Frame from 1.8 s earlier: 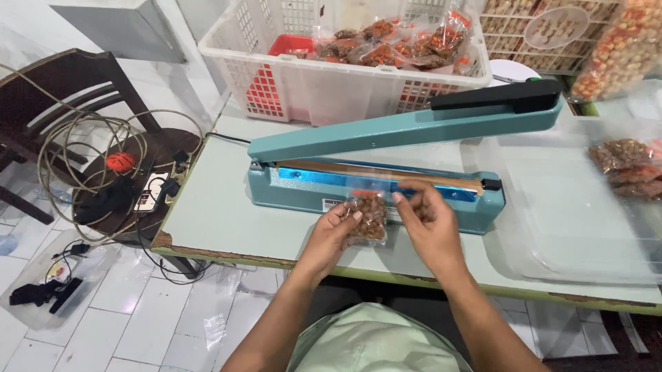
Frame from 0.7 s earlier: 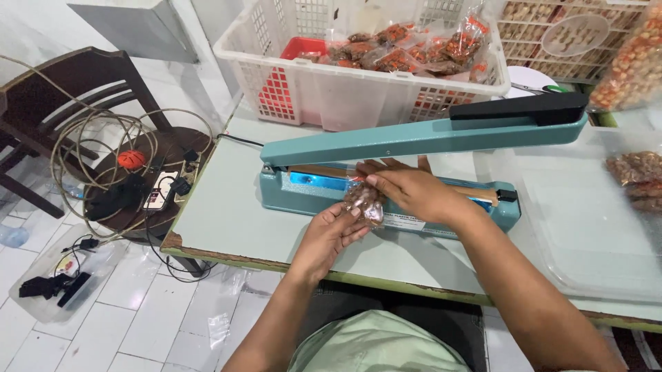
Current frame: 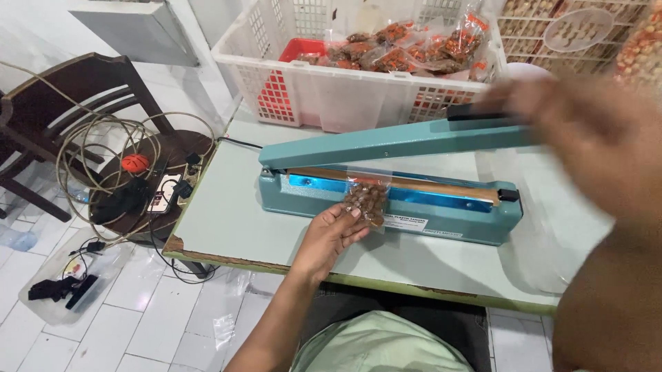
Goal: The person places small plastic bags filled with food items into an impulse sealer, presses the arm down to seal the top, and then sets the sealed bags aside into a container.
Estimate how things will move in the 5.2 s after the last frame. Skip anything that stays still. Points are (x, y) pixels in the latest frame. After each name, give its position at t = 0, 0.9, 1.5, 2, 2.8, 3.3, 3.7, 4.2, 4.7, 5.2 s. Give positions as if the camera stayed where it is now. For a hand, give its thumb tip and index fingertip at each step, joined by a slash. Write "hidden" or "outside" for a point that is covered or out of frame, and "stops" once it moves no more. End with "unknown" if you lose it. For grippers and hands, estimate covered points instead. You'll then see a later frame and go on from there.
teal impulse sealer with hinged arm: (409, 141) (396, 173) (397, 172) (395, 172) stops
left hand: (357, 212)/(363, 207) (357, 209)/(357, 206) (346, 222)/(335, 207) (513, 240)/(508, 173) (491, 234)/(511, 177) (492, 235)/(511, 177) (492, 235)/(512, 178) (492, 235)/(512, 178) (493, 236)/(513, 179) (472, 250)/(466, 223)
right hand: (518, 90)/(485, 102) (466, 130)/(467, 143) (467, 128)/(469, 145) (474, 138)/(477, 159) (480, 160)/(484, 162) (478, 167)/(480, 158) (470, 134)/(472, 165) (468, 134)/(471, 165) (471, 156)/(475, 161) (467, 136)/(464, 160)

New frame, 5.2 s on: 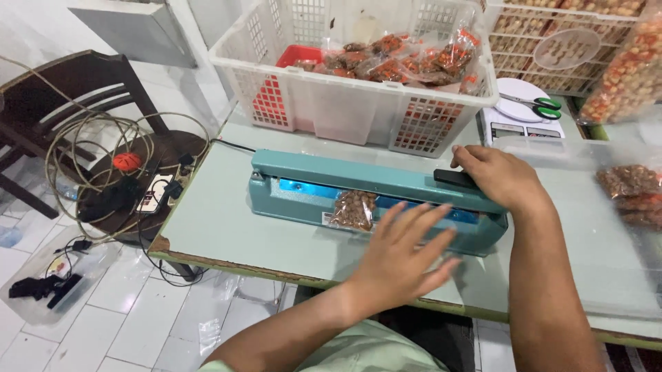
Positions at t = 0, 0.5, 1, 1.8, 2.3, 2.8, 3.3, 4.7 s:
teal impulse sealer with hinged arm: (381, 179) (380, 179) (385, 172) (398, 150) stops
small clear bag of brown snacks: (353, 210) (356, 205) (355, 202) (333, 205) (376, 232) (388, 258) (390, 275) (472, 114)
left hand: (458, 261)/(452, 234) (367, 223)/(377, 211) (364, 223)/(376, 212) (340, 207)/(339, 191) (350, 232)/(352, 224) (379, 253)/(379, 233) (385, 257)/(388, 256) (355, 240)/(369, 245)
right hand: (458, 148)/(454, 172) (456, 148)/(452, 171) (470, 129)/(471, 140) (535, 203)/(541, 199) (397, 249)/(390, 234) (413, 258)/(405, 247) (398, 263)/(394, 256) (475, 149)/(478, 131)

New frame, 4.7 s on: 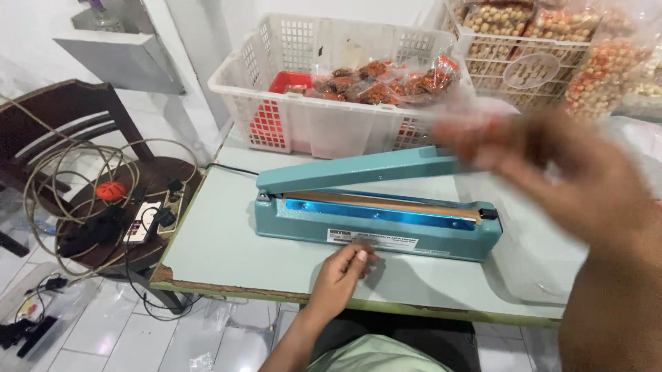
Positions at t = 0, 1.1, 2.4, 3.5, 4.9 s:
small clear bag of brown snacks: hidden hidden outside (397, 254) (400, 266)
left hand: (363, 253)/(375, 257) (419, 276)/(424, 277) (415, 277)/(418, 277) (398, 258)/(389, 262) (399, 282)/(395, 281)
right hand: (479, 161)/(479, 146) outside outside (404, 273)/(407, 260) (398, 286)/(405, 299)

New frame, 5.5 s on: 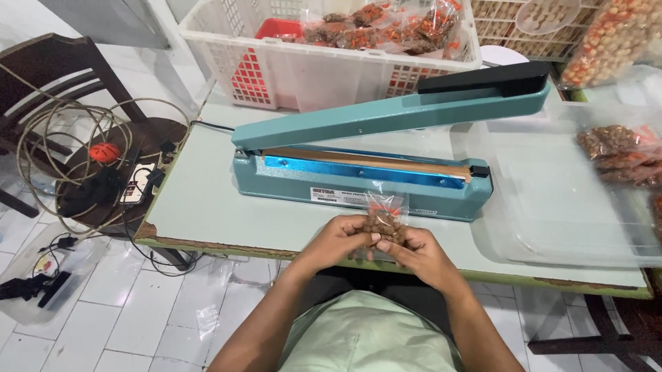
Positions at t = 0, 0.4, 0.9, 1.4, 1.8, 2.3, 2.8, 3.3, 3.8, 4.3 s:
small clear bag of brown snacks: (384, 223) (386, 219) (388, 221) (381, 221) (379, 221) (375, 217) (373, 213) (374, 217) (373, 215) (354, 197)
left hand: (379, 238)/(379, 241) (383, 233)/(377, 235) (381, 230)/(377, 229) (381, 226)/(383, 218) (376, 218)/(383, 208) (369, 211)/(376, 202) (371, 212)/(376, 201) (376, 213)/(379, 205) (371, 204)/(375, 203) (349, 184)/(353, 189)
right hand: (377, 243)/(386, 255) (380, 240)/(385, 259) (385, 234)/(375, 226) (383, 232)/(373, 235) (386, 224)/(370, 218) (381, 224)/(385, 226) (375, 235)/(382, 225) (377, 209)/(370, 205) (378, 207)/(371, 200) (385, 183)/(378, 167)

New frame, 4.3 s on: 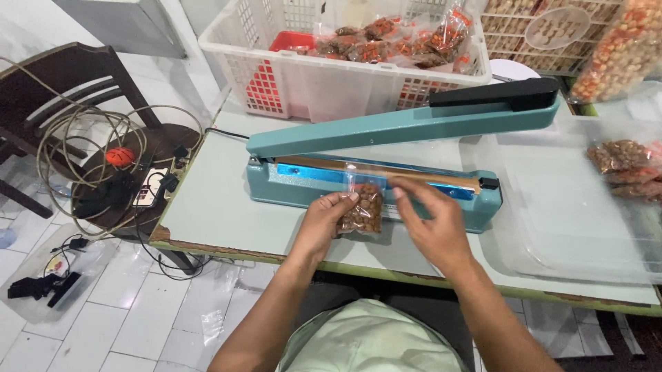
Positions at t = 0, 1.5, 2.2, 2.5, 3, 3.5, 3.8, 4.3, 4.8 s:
teal impulse sealer with hinged arm: (398, 126) (398, 126) (398, 126) (398, 126) (393, 141) (380, 161) stops
small clear bag of brown snacks: (363, 208) (355, 194) stops
left hand: (359, 194)/(362, 200) (346, 194)/(348, 199) (346, 192)/(351, 194) (342, 193)/(347, 192) (343, 193)/(347, 193) (344, 190)/(347, 192) (350, 199)/(354, 205) (349, 212)/(348, 211) (403, 271)/(407, 250)
right hand: (395, 195)/(388, 179) (354, 163)/(346, 159) (383, 160)/(376, 151) (423, 184)/(404, 178) (456, 72)/(468, 93) (453, 122)/(454, 142) stops

